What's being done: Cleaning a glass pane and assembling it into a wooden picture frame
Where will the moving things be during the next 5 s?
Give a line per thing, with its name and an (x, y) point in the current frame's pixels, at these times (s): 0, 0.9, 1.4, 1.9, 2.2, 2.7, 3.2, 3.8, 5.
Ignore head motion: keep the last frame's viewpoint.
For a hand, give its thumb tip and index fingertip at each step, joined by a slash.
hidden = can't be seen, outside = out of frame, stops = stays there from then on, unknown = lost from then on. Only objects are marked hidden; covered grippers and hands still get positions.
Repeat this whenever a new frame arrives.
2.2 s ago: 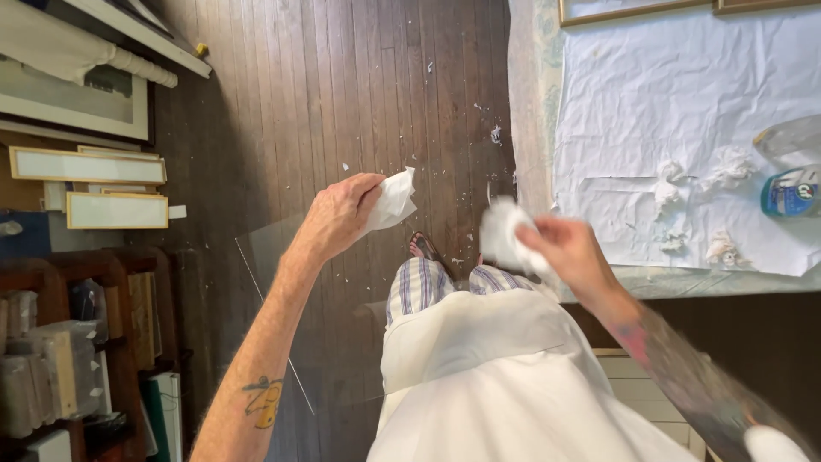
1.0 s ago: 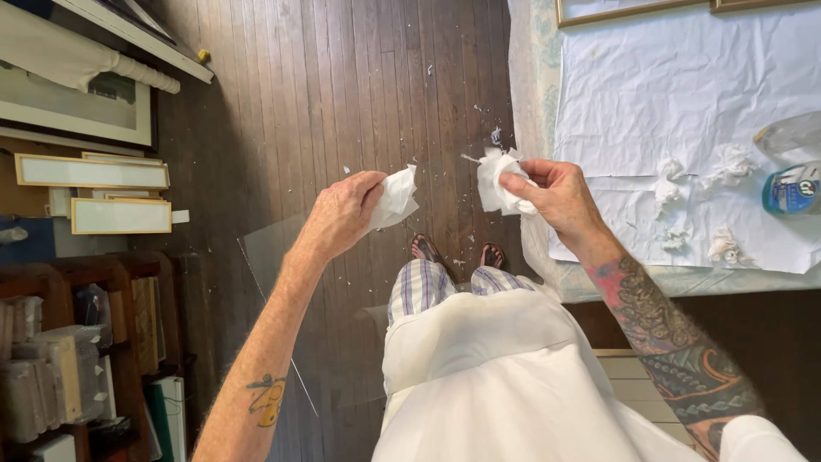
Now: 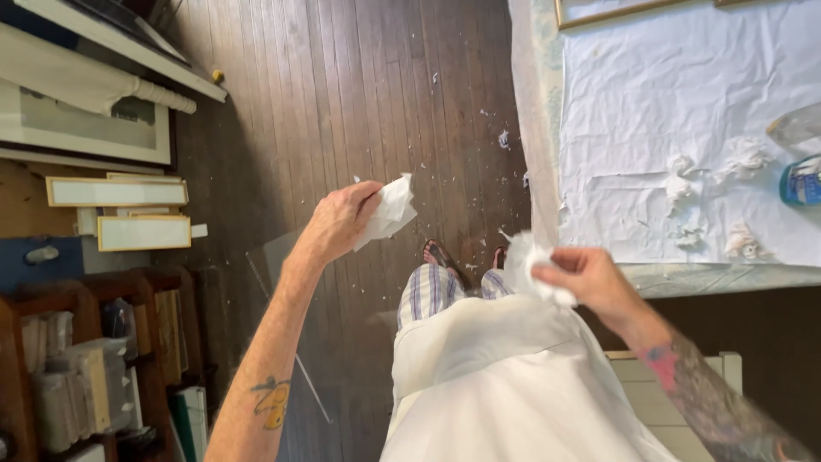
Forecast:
clear glass pane: (385, 295) (383, 288) (388, 296) (385, 298) (383, 303) (380, 293) (408, 220) (394, 219) (302, 188)
folded white paper towel: (389, 210) (394, 200) (386, 210) (385, 212) (368, 219) (369, 210) (295, 169) (311, 253) (256, 274)
crumpled white paper towel: (534, 269) (427, 238) (551, 136) (491, 180) (519, 262) (547, 314) (589, 123) (497, 139) (369, 72)
left hand: (376, 197)/(388, 195) (379, 195)/(388, 192) (371, 200)/(381, 195) (370, 203)/(378, 197) (363, 209)/(368, 206) (373, 204)/(373, 207) (290, 160)/(294, 157) (291, 248)/(303, 241) (223, 282)/(236, 258)
right hand: (527, 277)/(533, 268) (450, 252)/(421, 240) (562, 138)/(554, 116) (493, 181)/(489, 174) (515, 273)/(512, 258) (534, 325)/(529, 308) (585, 143)/(588, 107) (520, 123)/(499, 129) (359, 61)/(360, 80)

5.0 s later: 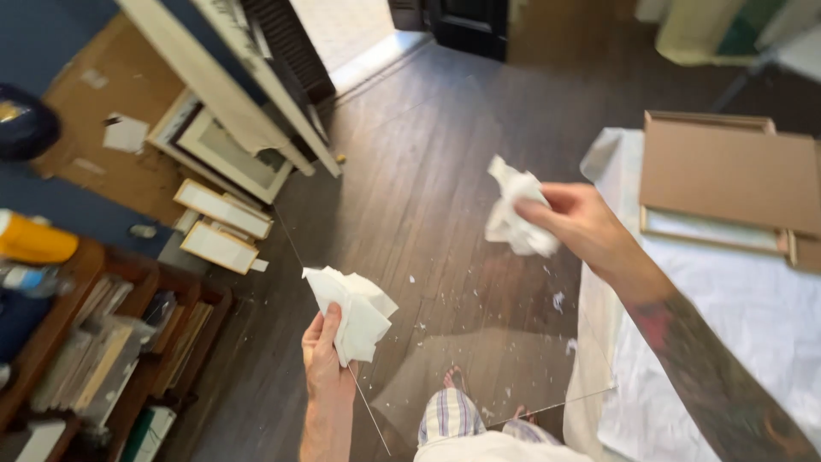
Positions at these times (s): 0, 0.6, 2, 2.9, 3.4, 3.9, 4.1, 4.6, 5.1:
clear glass pane: (430, 263) (391, 121) (395, 177) (426, 374) (457, 378) (461, 370) (460, 367) (465, 370) (468, 371)
folded white paper towel: (354, 312) (288, 217) (303, 247) (390, 317) (446, 310) (461, 308) (463, 305) (467, 311) (469, 311)
crumpled white paper towel: (518, 210) (557, 58) (560, 126) (575, 443) (622, 427) (602, 446) (601, 451) (587, 376) (592, 392)
left hand: (333, 306)/(343, 294) (268, 227)/(273, 204) (281, 252)/(290, 229) (391, 316)/(393, 317) (449, 305)/(440, 309) (463, 289)/(456, 301) (461, 290)/(460, 300) (465, 299)/(465, 300) (468, 301)/(470, 303)
right hand: (517, 203)/(508, 213) (558, 57)/(548, 41) (552, 129)/(532, 111) (575, 430)/(573, 423) (644, 428)/(630, 424) (613, 452)/(588, 430) outside/(602, 428) (582, 382)/(586, 368) (580, 397)/(586, 381)

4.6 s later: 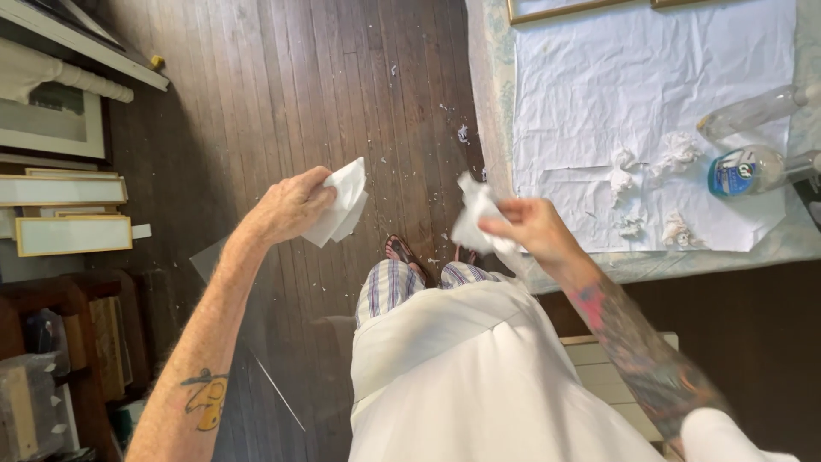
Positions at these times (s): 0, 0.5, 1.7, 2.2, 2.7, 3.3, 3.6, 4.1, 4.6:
crumpled white paper towel: (482, 218) (492, 231) (459, 304) (584, 220) (503, 298) (527, 265) (476, 177) (437, 194) (454, 183)
right hand: (478, 228)/(481, 210) (480, 243)/(485, 222) (471, 327)/(467, 321) (578, 222)/(581, 219) (512, 288)/(502, 280) (532, 266)/(524, 254) (501, 181)/(488, 174) (449, 215)/(430, 197) (463, 196)/(453, 195)

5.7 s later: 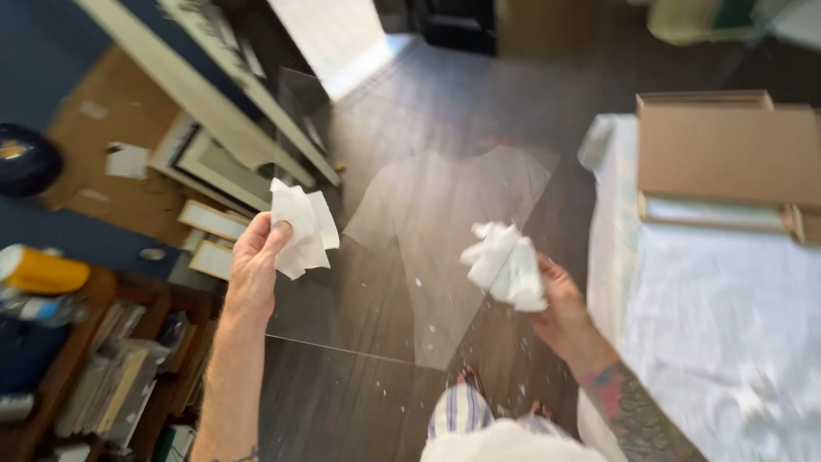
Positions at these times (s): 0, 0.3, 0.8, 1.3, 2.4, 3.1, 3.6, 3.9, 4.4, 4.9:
clear glass pane: (391, 231) (275, 152) (246, 77) (412, 79) (523, 176) (607, 358) (600, 344) (580, 348) (585, 347) (600, 341)
folded white paper towel: (303, 228) (171, 230) (175, 204) (340, 205) (475, 294) (605, 355) (597, 340) (578, 344) (583, 344) (597, 337)
crumpled white paper towel: (505, 264) (413, 132) (436, 3) outside (682, 43) (714, 361) (676, 293) (684, 285) (632, 267) (628, 262)
left hand: (285, 224)/(291, 221) (143, 233)/(145, 219) (144, 220)/(156, 192) (326, 220)/(324, 195) (474, 299)/(473, 289) (611, 348)/(609, 364) (603, 336)/(601, 345) (584, 348)/(568, 352) (588, 348)/(578, 351) (598, 335)/(591, 324)
right hand: (526, 270)/(519, 254) (419, 142)/(422, 117) (451, 10)/outside outside (686, 30)/(658, 22) (722, 369)/(726, 362) (682, 296)/(686, 293) (671, 289)/(665, 285) (628, 290)/(634, 271) (612, 280)/(621, 265)

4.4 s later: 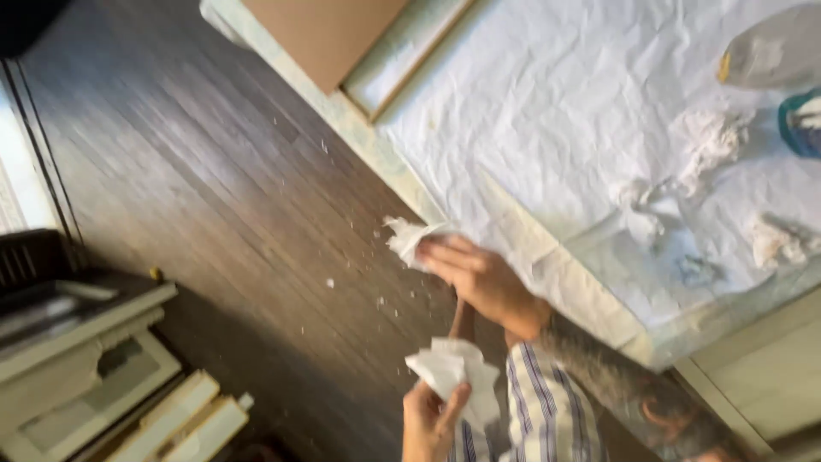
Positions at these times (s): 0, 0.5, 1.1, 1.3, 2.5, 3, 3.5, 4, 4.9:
clear glass pane: (462, 379) (465, 381) (472, 378) (471, 381) (468, 380) (471, 379) (469, 372) (342, 413) hidden
folded white paper towel: (458, 377) (459, 380) (462, 380) (464, 383) (461, 383) (462, 382) (454, 382) outside outside
crumpled white paper towel: (414, 241) (401, 251) (482, 158) (486, 163) (495, 158) (524, 184) (600, 223) (430, 305) hidden
left hand: (465, 386)/(462, 387) (455, 393)/(444, 353) (454, 388)/(448, 359) (452, 390)/(443, 358) (455, 391)/(443, 363) (455, 391)/(446, 364) (450, 386)/(456, 368) outside outside
right hand: (438, 269)/(417, 254) (409, 293)/(397, 277) (475, 192)/(463, 178) (458, 214)/(443, 195) (478, 185)/(477, 168) (507, 197)/(515, 219) (608, 240)/(592, 219) (480, 300)/(437, 274) unknown

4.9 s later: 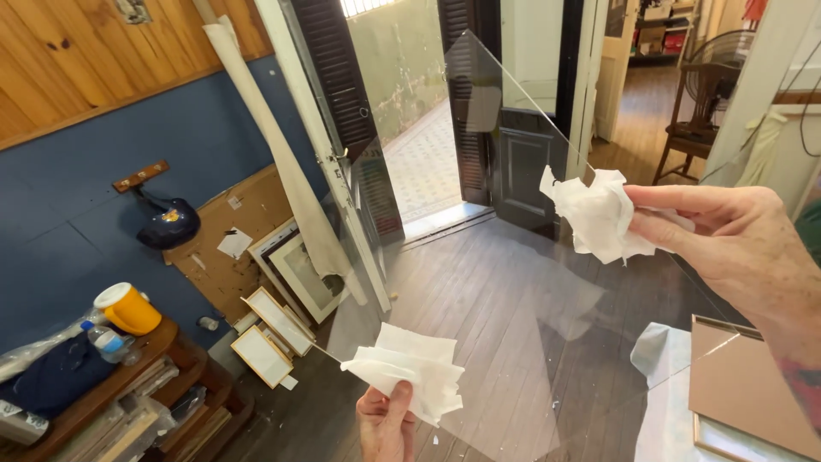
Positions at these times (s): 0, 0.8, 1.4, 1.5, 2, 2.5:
clear glass pane: (513, 269) (621, 419) (658, 323) (656, 334) (679, 345) (723, 385)
folded white paper towel: (408, 370) (559, 380) (627, 290) (633, 292) (663, 306) (716, 348)
crumpled white paper towel: (599, 213) outside outside outside outside outside
left hand: (405, 384)/(407, 364) (562, 373)/(566, 381) (634, 296)/(629, 298) (636, 294)/(631, 298) (666, 307)/(662, 311) (713, 348)/(707, 353)
right hand: (630, 228)/(623, 191) outside outside outside outside outside

